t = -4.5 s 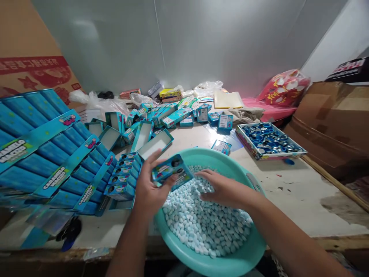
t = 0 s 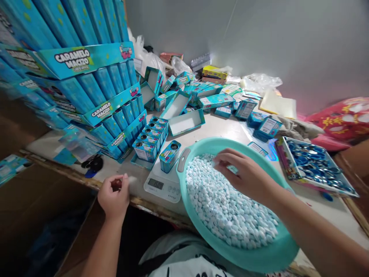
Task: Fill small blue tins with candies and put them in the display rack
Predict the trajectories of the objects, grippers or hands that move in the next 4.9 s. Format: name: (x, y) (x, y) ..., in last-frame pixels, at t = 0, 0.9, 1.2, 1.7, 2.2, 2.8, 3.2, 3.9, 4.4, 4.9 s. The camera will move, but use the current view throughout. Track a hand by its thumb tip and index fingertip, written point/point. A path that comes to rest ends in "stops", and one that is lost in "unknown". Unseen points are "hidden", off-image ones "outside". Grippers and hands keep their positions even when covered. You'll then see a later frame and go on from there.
right hand: (216, 162)/(212, 163) (198, 179)/(196, 173) (200, 181)/(197, 178) (202, 180)/(203, 182) (200, 177)/(198, 181) (181, 143)/(173, 141) (198, 181)/(194, 169) (202, 178)/(199, 182) (200, 177)/(197, 176) (191, 153)/(188, 155)

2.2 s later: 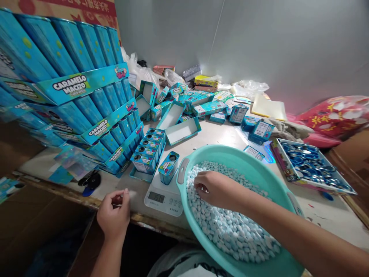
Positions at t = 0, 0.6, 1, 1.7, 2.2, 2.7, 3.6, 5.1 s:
left hand: (126, 192)/(122, 192) (126, 192)/(123, 193) (126, 192)/(123, 193) (126, 191)/(122, 193) (126, 192)/(122, 193) (126, 192)/(122, 193) (125, 193)/(122, 194) (174, 170)/(167, 159)
right hand: (201, 188)/(200, 192) (179, 155)/(171, 153) (199, 192)/(194, 180) (203, 189)/(200, 194) (201, 187)/(198, 187) (190, 165)/(187, 168) (217, 178)/(212, 175) (215, 180)/(212, 178)

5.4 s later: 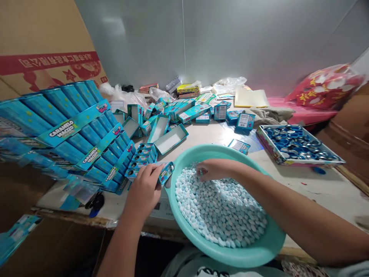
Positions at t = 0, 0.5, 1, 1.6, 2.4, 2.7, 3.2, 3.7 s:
small blue candy tin: (165, 174) (154, 177) (156, 180) (156, 180) (143, 202) (137, 199) (128, 193) (132, 193)
left hand: (156, 183)/(168, 166) (159, 182)/(153, 172) (134, 189)/(129, 178) (114, 197)/(114, 187) (138, 187)/(123, 171) unknown

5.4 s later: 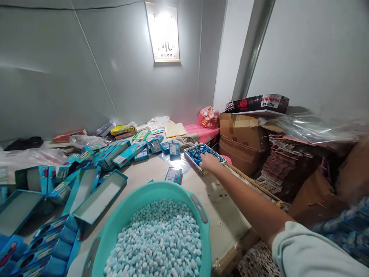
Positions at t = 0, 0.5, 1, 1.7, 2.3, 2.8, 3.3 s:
round blue tin cap: hidden hidden (173, 173) outside outside outside outside
round blue tin cap: hidden hidden hidden outside (123, 263) (121, 263) (118, 268)
right hand: (197, 164)/(199, 160) (198, 166)/(201, 164) (166, 185)/(166, 188) outside outside/(130, 262) (118, 276)/(128, 262) outside/(126, 266)

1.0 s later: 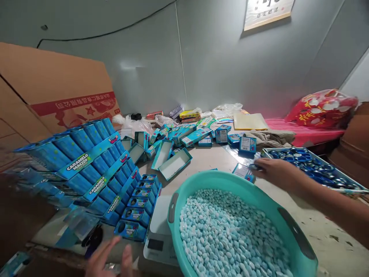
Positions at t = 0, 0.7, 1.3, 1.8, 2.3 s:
round blue tin cap: (254, 167) (170, 237) (126, 220) (124, 222) (123, 223)
round blue tin cap: hidden (174, 238) (191, 217) stops
left hand: (132, 240)/(123, 231) (170, 245)/(170, 232) (128, 221)/(123, 215) unknown
right hand: (240, 176)/(240, 179) (171, 256)/(182, 243) (188, 226)/(197, 220) stops

